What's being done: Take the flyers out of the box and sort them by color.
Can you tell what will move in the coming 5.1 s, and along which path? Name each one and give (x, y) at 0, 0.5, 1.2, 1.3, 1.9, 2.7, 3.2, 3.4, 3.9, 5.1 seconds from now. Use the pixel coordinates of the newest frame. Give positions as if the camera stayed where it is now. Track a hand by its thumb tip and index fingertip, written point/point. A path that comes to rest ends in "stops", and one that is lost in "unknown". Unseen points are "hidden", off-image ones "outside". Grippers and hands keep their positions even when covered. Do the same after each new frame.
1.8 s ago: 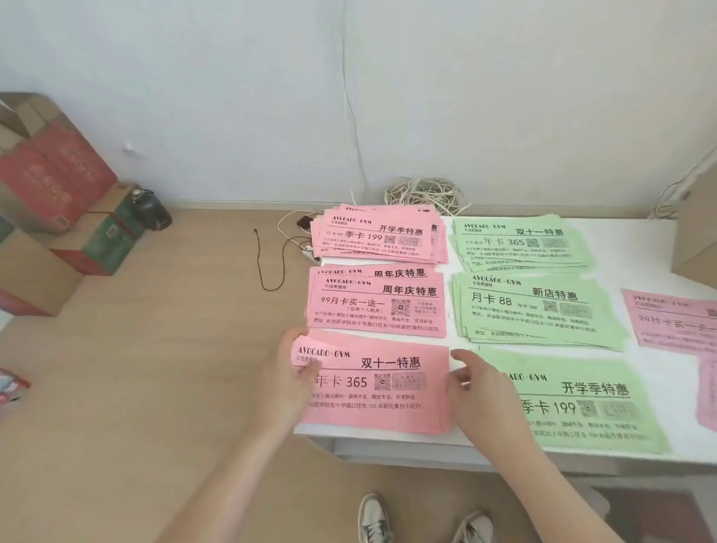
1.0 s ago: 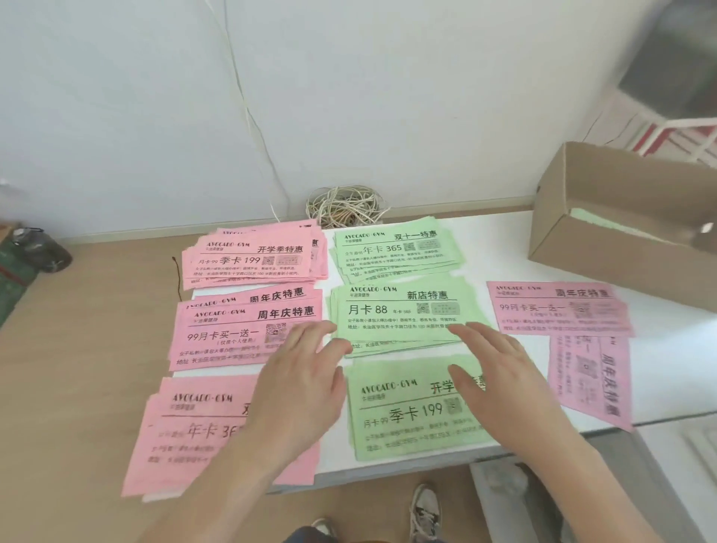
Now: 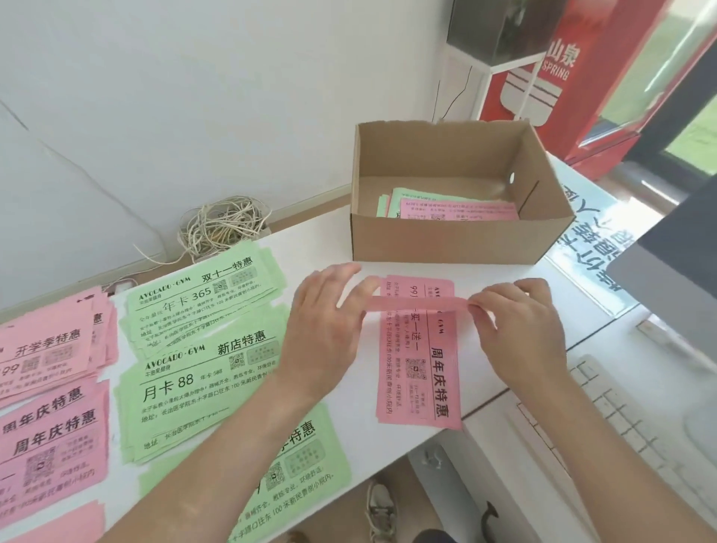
pink anniversary flyer: (418, 303) (424, 306) (393, 351) (390, 353) (385, 367) (380, 370) (382, 373) (387, 368) (404, 309) (32, 469)
pink anniversary flyers: (418, 352) (418, 352) (414, 357) (409, 358) (400, 371) (399, 376) (410, 382) (413, 376) (409, 314) outside
left hand: (355, 307)/(368, 285) (414, 423)/(409, 367) (408, 481)/(416, 419) (410, 456)/(417, 423) (402, 385)/(370, 396) (397, 400)/(389, 402) (397, 397)/(392, 402) (439, 454)/(429, 431) (348, 305)/(340, 260) outside
right hand: (476, 308)/(474, 310) (449, 347)/(457, 374) (484, 387)/(461, 359) (492, 408)/(470, 375) (442, 394)/(445, 383) (443, 406)/(450, 403) (464, 376)/(455, 404) (423, 372)/(430, 392) (477, 327)/(454, 308) (80, 430)/(31, 358)

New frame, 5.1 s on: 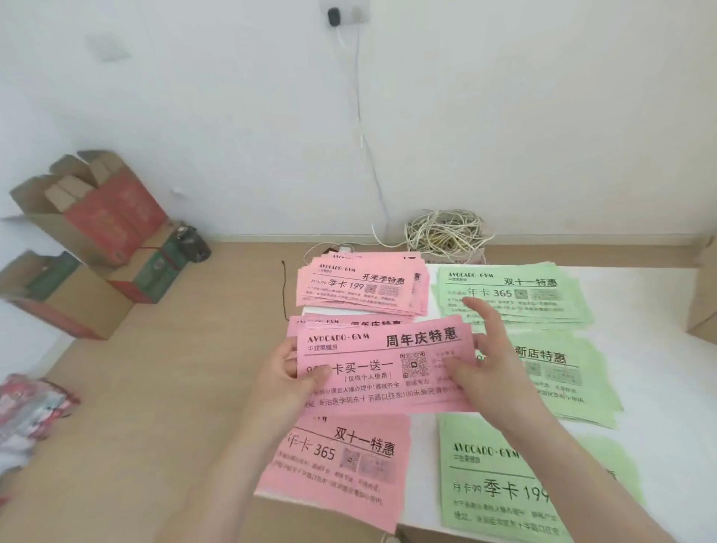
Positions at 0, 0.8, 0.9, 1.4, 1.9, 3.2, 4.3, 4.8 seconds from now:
pink anniversary flyer: (385, 365) (347, 351) (347, 355) (366, 350) stops
pink anniversary flyers: (385, 365) (328, 348) (332, 352) (389, 345) hidden hidden hidden hidden
left hand: (330, 368)/(322, 338) (338, 366)/(342, 346) (347, 357)/(351, 339) (639, 316)/(648, 317) outside outside outside outside
right hand: (455, 361)/(457, 296) (414, 384)/(392, 347) (432, 375)/(416, 333) outside outside outside outside outside

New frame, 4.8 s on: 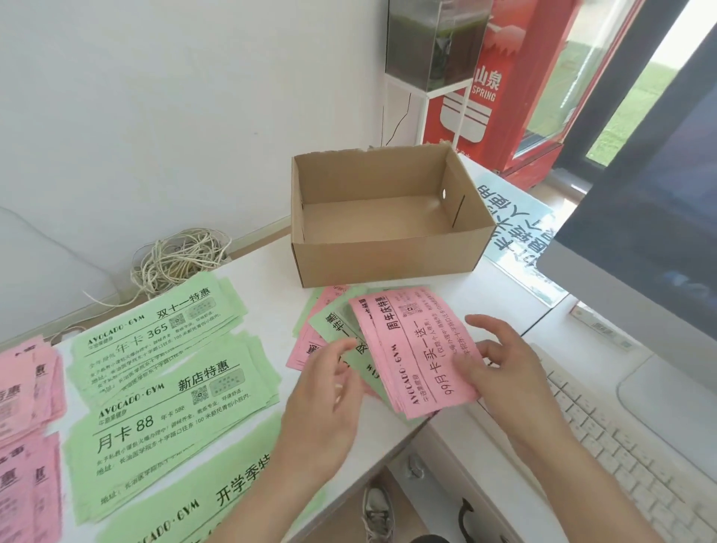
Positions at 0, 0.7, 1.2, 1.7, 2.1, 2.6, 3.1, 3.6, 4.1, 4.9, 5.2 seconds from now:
bunch of pink anniversary flyers: (417, 349) (352, 367) (352, 359) (357, 356) (367, 356) (369, 363) (369, 369) (371, 364) (365, 363) (299, 357) (311, 390)
bunch of green 365 annual-card flyers: (353, 341) (353, 341) (353, 341) (353, 341) (353, 341) (353, 341) (353, 341) (353, 341) (353, 341) (368, 360) outside
left hand: (356, 365)/(365, 342) (301, 353)/(315, 336) (307, 377)/(304, 360) (302, 374)/(303, 344) (304, 366)/(308, 375) (338, 363)/(324, 327) (353, 374)/(328, 329) (353, 371)/(329, 332) (325, 357)/(326, 352) (250, 376)/(256, 362) (266, 392)/(272, 369)
right hand: (458, 352)/(461, 318) (438, 409)/(438, 366) (411, 346)/(409, 317) (406, 344)/(406, 310) (428, 322)/(417, 284) (427, 324)/(413, 327) (430, 311)/(413, 304) (416, 311)/(408, 314) (412, 310)/(428, 320) (389, 344)/(402, 307) (371, 334)/(370, 309)

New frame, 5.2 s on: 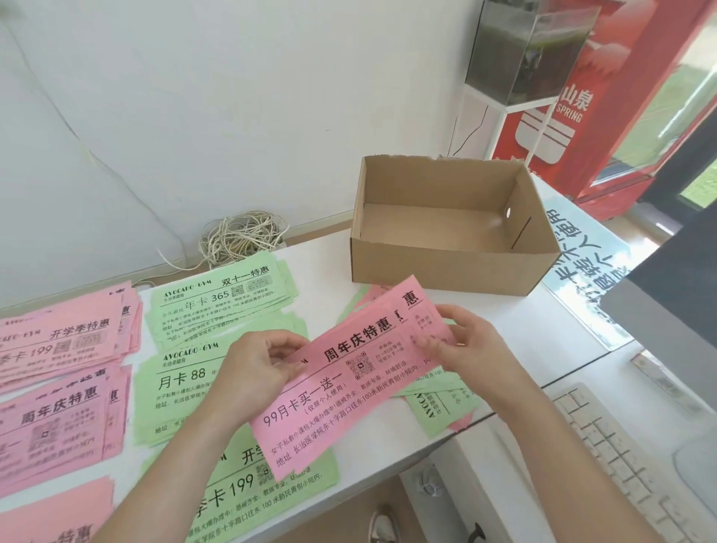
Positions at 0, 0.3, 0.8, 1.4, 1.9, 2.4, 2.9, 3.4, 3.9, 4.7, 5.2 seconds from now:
bunch of pink anniversary flyers: (351, 375) (272, 370) (50, 458) outside outside outside (72, 441) (79, 435) (77, 435) (70, 420) (70, 420)
bunch of green 365 annual-card flyers: (426, 392) (426, 392) (426, 392) (426, 392) (426, 392) (426, 392) (426, 392) (426, 392) (426, 392) (412, 352) (413, 354)
left hand: (307, 369)/(316, 349) (208, 365)/(198, 350) outside outside outside outside outside outside (1, 458)/(23, 423) (362, 401)/(374, 351) (378, 376)/(370, 361)
right hand: (413, 336)/(416, 312) (343, 339)/(343, 318) (129, 381)/(112, 373) (70, 438)/(55, 426) (76, 444)/(69, 430) (61, 455)/(53, 430) (84, 447)/(77, 393) (20, 456)/(76, 421) (48, 445)/(64, 396) (408, 407)/(411, 359) (462, 352)/(477, 327)

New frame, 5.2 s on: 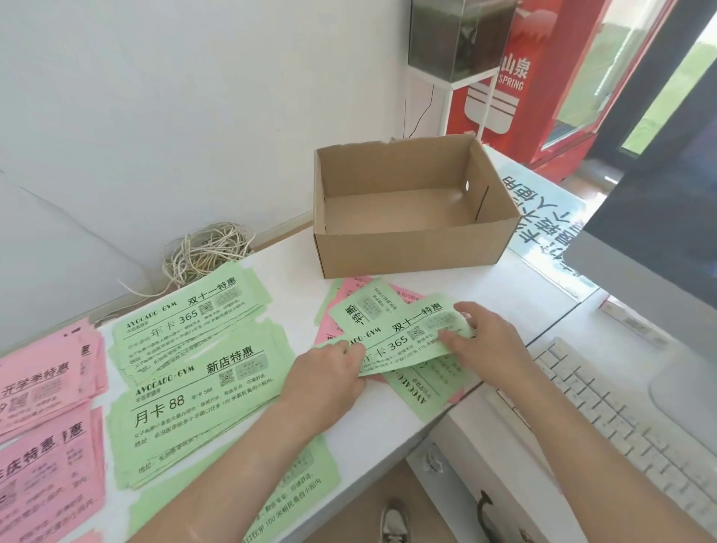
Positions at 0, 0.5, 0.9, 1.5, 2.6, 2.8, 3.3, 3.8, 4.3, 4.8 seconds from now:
bunch of green 365 annual-card flyers: (398, 339) (404, 333) (366, 311) (400, 355) (497, 313) (418, 335) (407, 364) (401, 362) (401, 349) (394, 361)
left hand: (364, 368)/(354, 355) (371, 344)/(367, 319) (297, 288)/(299, 294) (345, 362)/(345, 353) (349, 356)/(348, 319) (344, 334)/(355, 337) (338, 359)/(349, 329) (346, 347)/(348, 345) (339, 334)/(332, 276) (342, 349)/(349, 336)
right hand: (442, 329)/(453, 302) (448, 326)/(456, 326) (450, 325)/(453, 335) (459, 341)/(442, 341) (498, 325)/(483, 339) (417, 358)/(404, 378) (429, 366)/(441, 390) (424, 359)/(462, 290) (457, 321)/(449, 320) (425, 324)/(428, 324)

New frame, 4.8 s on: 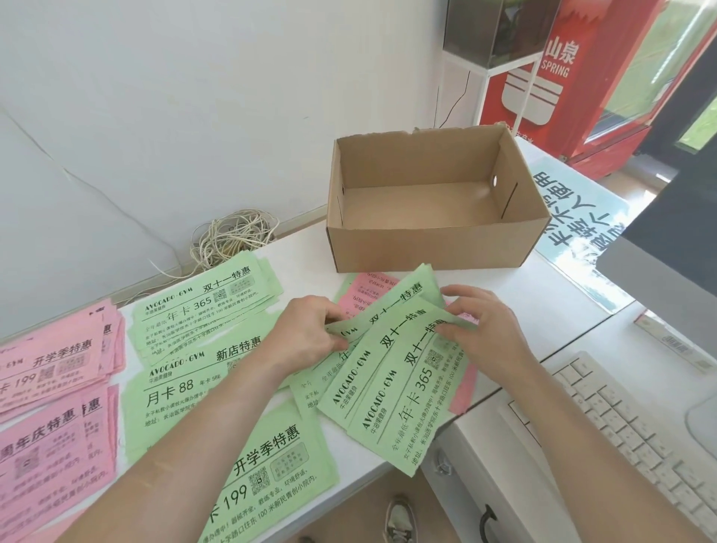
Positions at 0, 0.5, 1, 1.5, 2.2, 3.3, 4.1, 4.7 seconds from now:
bunch of green 365 annual-card flyers: (392, 369) (388, 348) (396, 352) (335, 360) (149, 391) (195, 298) (186, 305) (186, 305)
stack of green 199 season-card flyers: (237, 479) (237, 479) (237, 479) (237, 479) (237, 479) (237, 479) (229, 494) (241, 476)
left hand: (348, 347)/(355, 334) (337, 327)/(340, 306) (366, 330)/(360, 303) (298, 382)/(299, 321) (87, 416)/(83, 384) (163, 321)/(120, 282) (239, 537)/(214, 428) (282, 505)/(273, 427)
right hand: (436, 328)/(439, 328) (452, 317)/(453, 308) (448, 326)/(443, 303) (389, 327)/(391, 270) (240, 356)/(237, 330) (225, 321)/(219, 282) (253, 514)/(245, 397) (308, 489)/(293, 431)

